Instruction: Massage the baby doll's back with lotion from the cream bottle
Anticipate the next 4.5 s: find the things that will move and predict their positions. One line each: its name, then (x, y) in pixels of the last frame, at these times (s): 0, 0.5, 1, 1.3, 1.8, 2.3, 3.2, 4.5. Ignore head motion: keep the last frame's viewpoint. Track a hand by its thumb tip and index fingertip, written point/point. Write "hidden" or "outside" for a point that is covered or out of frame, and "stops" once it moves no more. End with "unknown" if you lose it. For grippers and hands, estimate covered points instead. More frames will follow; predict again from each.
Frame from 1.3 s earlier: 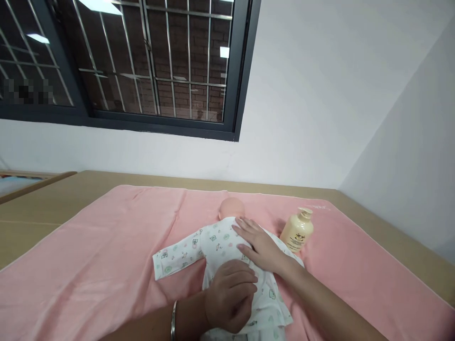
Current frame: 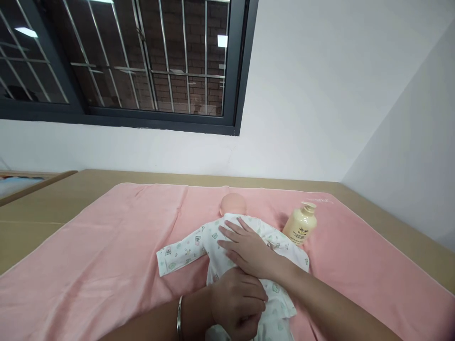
baby doll in white patterned pajamas: (240, 255) (239, 256) (241, 260) (243, 261) (241, 260) (240, 263) stops
left hand: (264, 322)/(261, 318) (254, 319)/(258, 321) (258, 267)/(267, 276) (241, 221)/(245, 211) (236, 219)/(237, 213) (233, 219)/(234, 214) (228, 233)/(232, 223) (237, 232)/(235, 220)
right hand: (228, 248)/(217, 241) (230, 251)/(221, 233) (256, 256)/(245, 239) (252, 228)/(243, 217) (238, 241)/(236, 223) (235, 249)/(231, 230) (239, 235)/(239, 220) (241, 233)/(241, 218)

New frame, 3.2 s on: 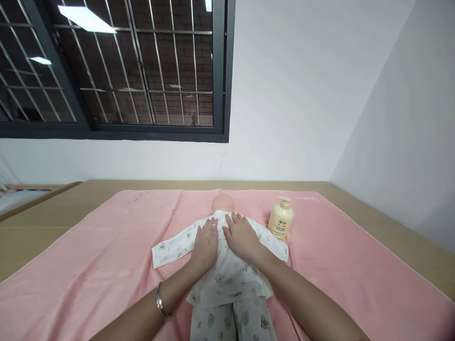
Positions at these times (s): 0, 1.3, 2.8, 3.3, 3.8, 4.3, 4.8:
left hand: (214, 225)/(219, 218) (222, 225)/(222, 216) (219, 227)/(221, 216) (223, 228)/(223, 217) (222, 227)/(224, 217) (219, 233)/(222, 218) (223, 236)/(229, 222)
right hand: (224, 227)/(226, 216) (226, 226)/(228, 214) (225, 227)/(226, 214) (229, 224)/(227, 213) (227, 230)/(226, 218) (227, 236)/(226, 222) (229, 226)/(227, 213)

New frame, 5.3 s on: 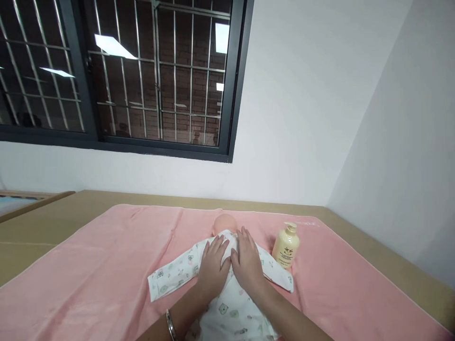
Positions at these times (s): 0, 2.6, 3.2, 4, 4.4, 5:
right hand: (236, 251)/(238, 231) (234, 329)/(234, 333) (305, 231)/(296, 217) (254, 223)/(256, 208) (214, 277)/(208, 244) unknown

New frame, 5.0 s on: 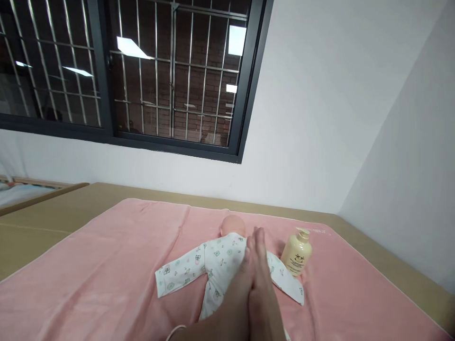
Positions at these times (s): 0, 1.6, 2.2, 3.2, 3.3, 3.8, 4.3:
baby doll in white patterned pajamas: (231, 275) (231, 275) (238, 282) (236, 279) (236, 280) (238, 279) (236, 275)

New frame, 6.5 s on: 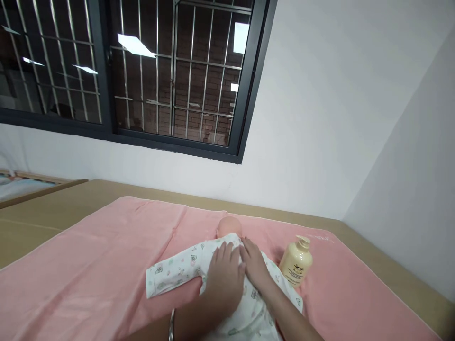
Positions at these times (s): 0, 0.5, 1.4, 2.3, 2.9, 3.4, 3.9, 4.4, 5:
left hand: (238, 260)/(238, 247) (227, 260)/(233, 248) (225, 250)/(227, 242) (229, 260)/(229, 251) (229, 254)/(237, 247) (227, 251)/(232, 244) (227, 251)/(231, 244) (228, 260)/(230, 249) (222, 251)/(226, 251)
right hand: (241, 247)/(240, 238) (237, 250)/(235, 238) (238, 252)/(232, 240) (239, 250)/(236, 243) (238, 247)/(233, 235) (236, 252)/(233, 238) (236, 252)/(233, 239) (237, 250)/(236, 242) (233, 269)/(231, 250)

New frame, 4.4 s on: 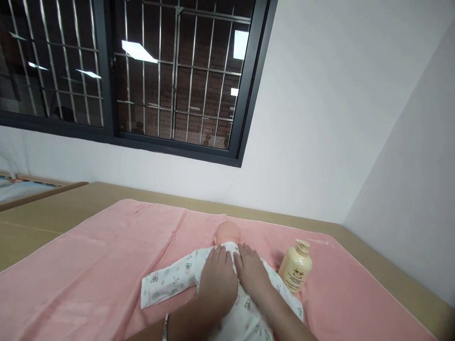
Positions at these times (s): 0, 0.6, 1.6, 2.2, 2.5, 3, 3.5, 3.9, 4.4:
left hand: (227, 264)/(229, 252) (221, 254)/(224, 255) (224, 255)/(222, 244) (221, 253)/(219, 240) (216, 251)/(205, 236) (216, 251)/(206, 235) (221, 254)/(225, 247) (221, 257)/(227, 250) (222, 258)/(226, 249)
right hand: (235, 253)/(235, 245) (232, 272)/(230, 254) (235, 255)/(233, 244) (237, 255)/(235, 238) (232, 259)/(228, 241) (233, 257)/(231, 237) (229, 265)/(225, 248) stops

